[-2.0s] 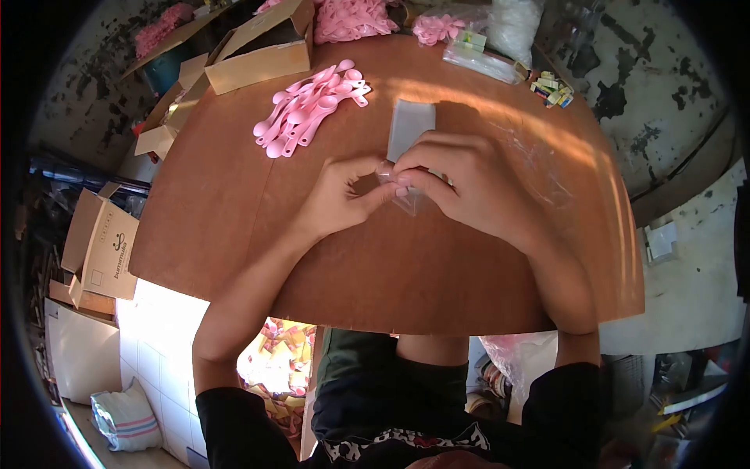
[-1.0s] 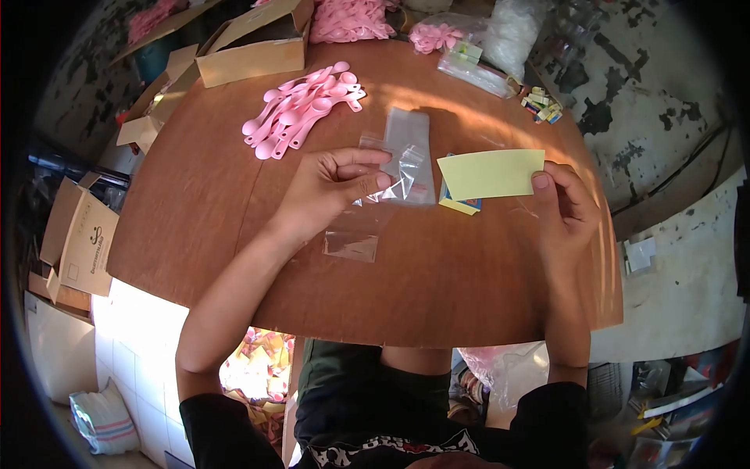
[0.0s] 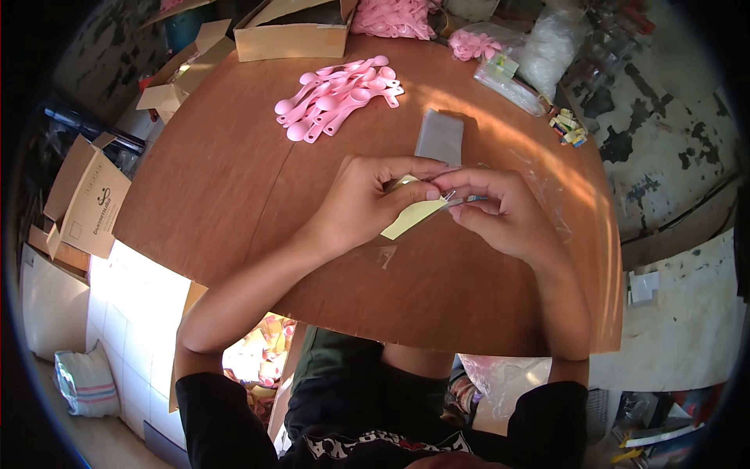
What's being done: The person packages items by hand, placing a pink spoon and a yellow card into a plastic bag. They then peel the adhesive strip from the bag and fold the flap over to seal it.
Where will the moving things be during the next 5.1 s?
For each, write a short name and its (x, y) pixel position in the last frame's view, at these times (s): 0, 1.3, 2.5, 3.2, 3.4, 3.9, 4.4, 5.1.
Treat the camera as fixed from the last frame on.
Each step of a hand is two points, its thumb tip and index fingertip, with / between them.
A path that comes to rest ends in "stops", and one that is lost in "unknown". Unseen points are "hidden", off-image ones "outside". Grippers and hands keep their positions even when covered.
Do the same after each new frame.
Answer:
clear plastic bag: (407, 220) (408, 202) (432, 223) (418, 230) (416, 231) (419, 233) (429, 236) (440, 278)
yellow-backed printed card: (410, 211) (405, 208) (423, 229) (413, 232) (412, 233) (415, 240) (418, 249) (418, 309)
pink plastic spoon: hidden (374, 87) (512, 152) (492, 163) (481, 169) (475, 175) (477, 184) (454, 264)
left hand: (431, 192)/(439, 173) (424, 198)/(420, 176) (440, 234)/(450, 203) (436, 234)/(442, 199) (446, 230)/(452, 198) (448, 208)/(453, 199) (456, 197)/(463, 185) (461, 235)/(459, 233)
right hand: (454, 209)/(437, 184) (382, 85)/(380, 75) (542, 136)/(545, 113) (514, 143)/(524, 128) (503, 151)/(513, 134) (494, 158)/(506, 139) (489, 167)/(508, 147) (477, 225)/(478, 217)

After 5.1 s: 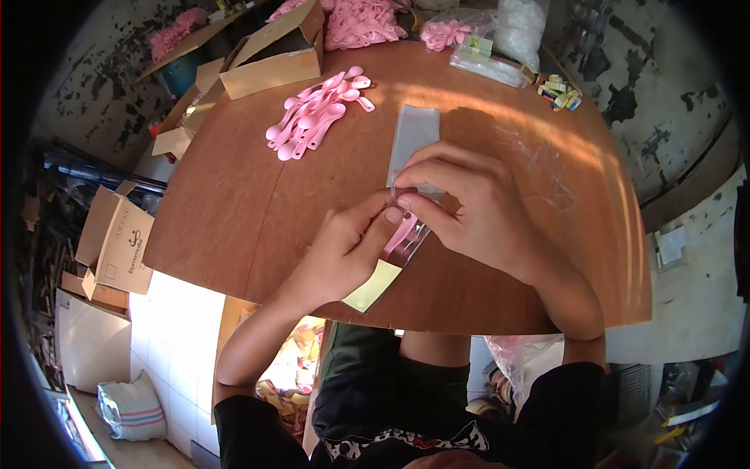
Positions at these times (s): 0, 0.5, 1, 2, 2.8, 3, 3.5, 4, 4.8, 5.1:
clear plastic bag: (387, 252) (399, 241) (399, 253) (387, 241) (407, 234) (405, 233) (404, 257) (398, 266) (391, 266) (376, 296)
yellow-backed printed card: (369, 283) (385, 277) (384, 278) (381, 278) (401, 251) (399, 262) (401, 279) (397, 279) (390, 276) (373, 306)
pink plastic spoon: (398, 237) (411, 242) (407, 245) (397, 252) (425, 232) (419, 230) (417, 241) (411, 240) (406, 240) (389, 273)
thin clear adhesive backing strip: hidden hidden (403, 238) (498, 131) hidden hidden hidden hidden hidden hidden
left hand: (399, 209)/(407, 209) (392, 209)/(404, 191) (393, 256)/(395, 230) (370, 234)/(379, 221) (421, 268)/(403, 209) (416, 268)/(400, 219) (383, 229)/(386, 218) (368, 235)/(374, 222) (374, 252)/(370, 223) (363, 306)/(360, 264)
right hand: (411, 196)/(409, 188) (431, 187)/(419, 181) (425, 221)/(423, 217) (505, 150)/(508, 131) (432, 193)/(422, 177) (432, 207)/(421, 182) (426, 230)/(419, 222) (432, 232)/(423, 227) (418, 260)/(416, 234) (419, 262)/(415, 241)

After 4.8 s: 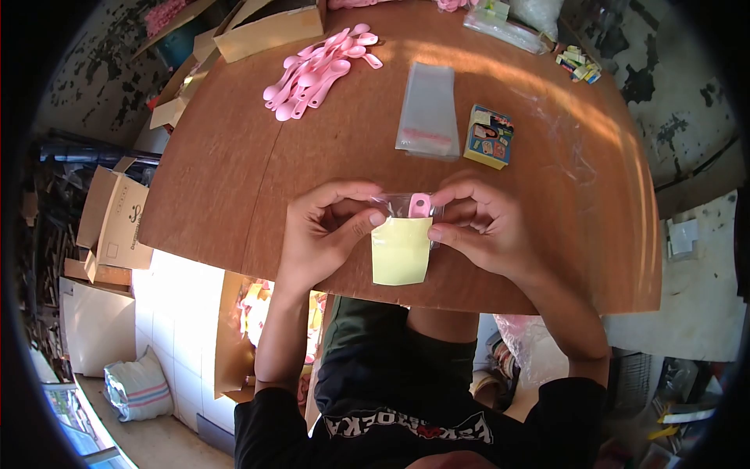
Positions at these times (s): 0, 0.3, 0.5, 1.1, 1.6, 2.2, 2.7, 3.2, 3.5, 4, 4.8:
clear plastic bag: (402, 238) (384, 272) (300, 348) hidden hidden hidden hidden hidden hidden hidden hidden
yellow-backed printed card: (401, 250) (380, 283) (299, 352) hidden hidden hidden hidden hidden hidden hidden hidden
pink plastic spoon: (420, 209) (399, 246) hidden hidden hidden hidden hidden hidden hidden hidden hidden
clear plastic bag: hidden hidden (432, 106) (430, 108) (388, 231) (362, 217) (374, 238) (390, 240) (351, 236) (334, 240) (336, 254)
yellow-backed printed card: (489, 136) (489, 136) (489, 136) (496, 133) (501, 131) (462, 162) (392, 211) (352, 238) (329, 255) (314, 264) (315, 283)
left hand: (383, 222)/(378, 187) (370, 284)/(367, 235) (304, 349)/(310, 321) (348, 362)/(361, 330) (381, 257)/(377, 246) (359, 213)/(350, 187) (389, 238)/(387, 202) (407, 247)/(405, 212) (387, 246)/(372, 195) (363, 251)/(350, 211) (361, 259)/(349, 220)
right hand: (433, 232)/(432, 202) (434, 234)/(431, 210) (449, 166)/(447, 154) (438, 117)/(438, 120) (480, 167)/(482, 158) (518, 150)/(519, 141) (444, 176)/(447, 167) (426, 251)/(402, 238) (409, 229)/(391, 216) (370, 68)/(383, 62) (393, 51)/(403, 45)

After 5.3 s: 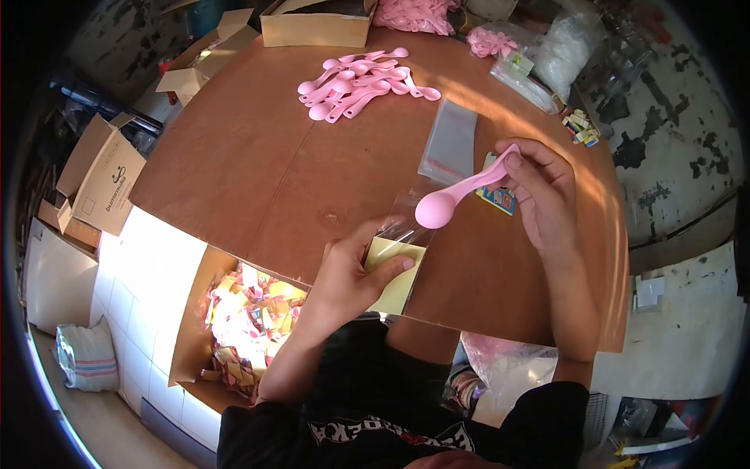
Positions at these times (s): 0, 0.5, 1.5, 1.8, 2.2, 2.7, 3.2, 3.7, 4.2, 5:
clear plastic bag: (398, 256) (419, 265) (440, 253) (437, 277) (440, 272) (445, 258) (459, 254) (499, 202) (475, 265) (450, 269)
yellow-backed printed card: (391, 276) (408, 283) (432, 284) (423, 312) (432, 299) (431, 300) (447, 284) (490, 221) (466, 294) (440, 294)
pink plastic spoon: (466, 186) (459, 213) (459, 233) (454, 256) (445, 271) (434, 256) (460, 244) (495, 199) (464, 260) (444, 252)
thin clear adhesive backing strip: hidden hidden hidden hidden (456, 227) (632, 216) hidden hidden hidden hidden
left hand: (410, 260)/(401, 224) (425, 267)/(417, 215) (458, 261)/(453, 198) (445, 273)/(446, 213) (436, 283)/(448, 233) (435, 274)/(428, 216) (459, 256)/(451, 208) (458, 256)/(423, 168) (468, 275)/(474, 238) (434, 243)/(444, 228)
right hand: (513, 154)/(499, 146) (496, 181)/(483, 168) (488, 211)/(492, 199) (474, 228)/(478, 213) (473, 234)/(477, 230) (650, 208)/(645, 206) (534, 204)/(531, 185) (519, 182)/(520, 176) (491, 243)/(494, 226) (484, 251)/(480, 234)

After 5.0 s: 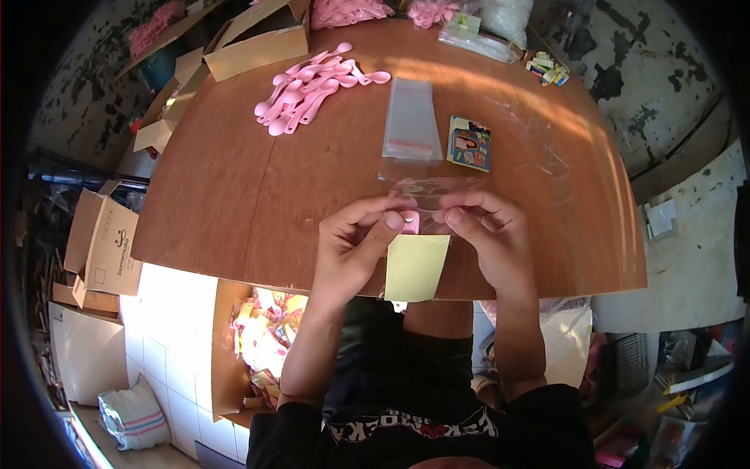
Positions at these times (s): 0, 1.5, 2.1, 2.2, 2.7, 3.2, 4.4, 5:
clear plastic bag: (420, 240) (395, 290) hidden hidden hidden hidden hidden hidden
yellow-backed printed card: (416, 267) (394, 300) hidden hidden hidden hidden hidden hidden
pink plastic spoon: (409, 225) (395, 262) hidden hidden hidden hidden hidden hidden
clear plastic bag: (405, 168) (405, 168) (405, 168) (397, 167) (378, 238) (388, 213) (362, 226) (361, 245)
yellow-backed printed card: (469, 143) (469, 143) (469, 143) (469, 143) (469, 143) (469, 138) (366, 234) (353, 258)
left hand: (395, 218)/(404, 201) (392, 281)/(392, 255) (298, 347)/(281, 322) (318, 348)/(310, 323) (385, 272)/(402, 259) (382, 218)/(383, 206) (382, 224)/(386, 210) (390, 240)/(378, 195)
right hand: (449, 214)/(443, 198) (426, 273)/(431, 256) (417, 185)/(422, 177) (408, 184)/(416, 178) (422, 279)/(413, 272) (475, 167)/(474, 151) (401, 220)/(393, 206) (387, 233)/(371, 218)

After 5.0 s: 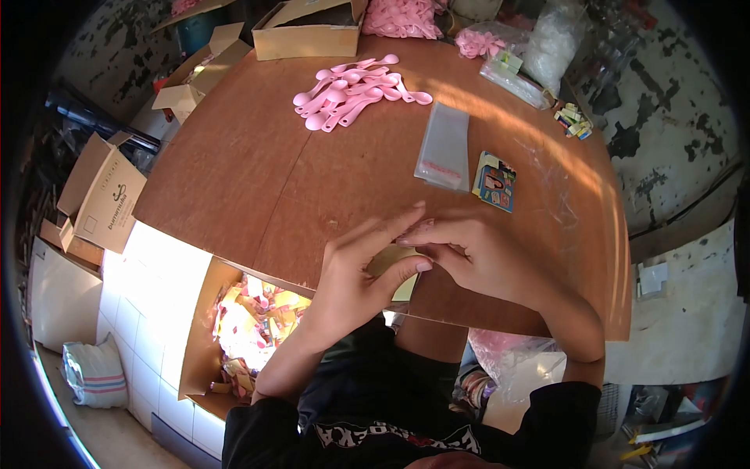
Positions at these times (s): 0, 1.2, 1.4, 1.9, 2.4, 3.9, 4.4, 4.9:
clear plastic bag: (404, 260) (357, 220) (380, 223) (395, 237) (464, 192) (422, 271) (423, 254) (501, 231)
yellow-backed printed card: (395, 271) (345, 249) (367, 253) (387, 268) (429, 207) (414, 307) (428, 276) (481, 250)
pink plastic spoon: hidden (439, 93) (456, 130) (423, 196) (471, 186) (405, 283) (417, 261) (488, 224)
left hand: (427, 260)/(425, 215) (368, 239)/(353, 210) (390, 245)/(376, 211) (411, 256)/(395, 216) (415, 260)/(379, 192) (383, 266)/(390, 225) (395, 247)/(395, 231) (424, 263)/(393, 190)
right hand: (422, 253)/(410, 236) (465, 74)/(460, 72) (504, 98)/(485, 91) (441, 169)/(439, 156) (479, 185)/(478, 165) (615, 192)/(610, 190) (552, 182)/(553, 167) (532, 215)/(530, 200)

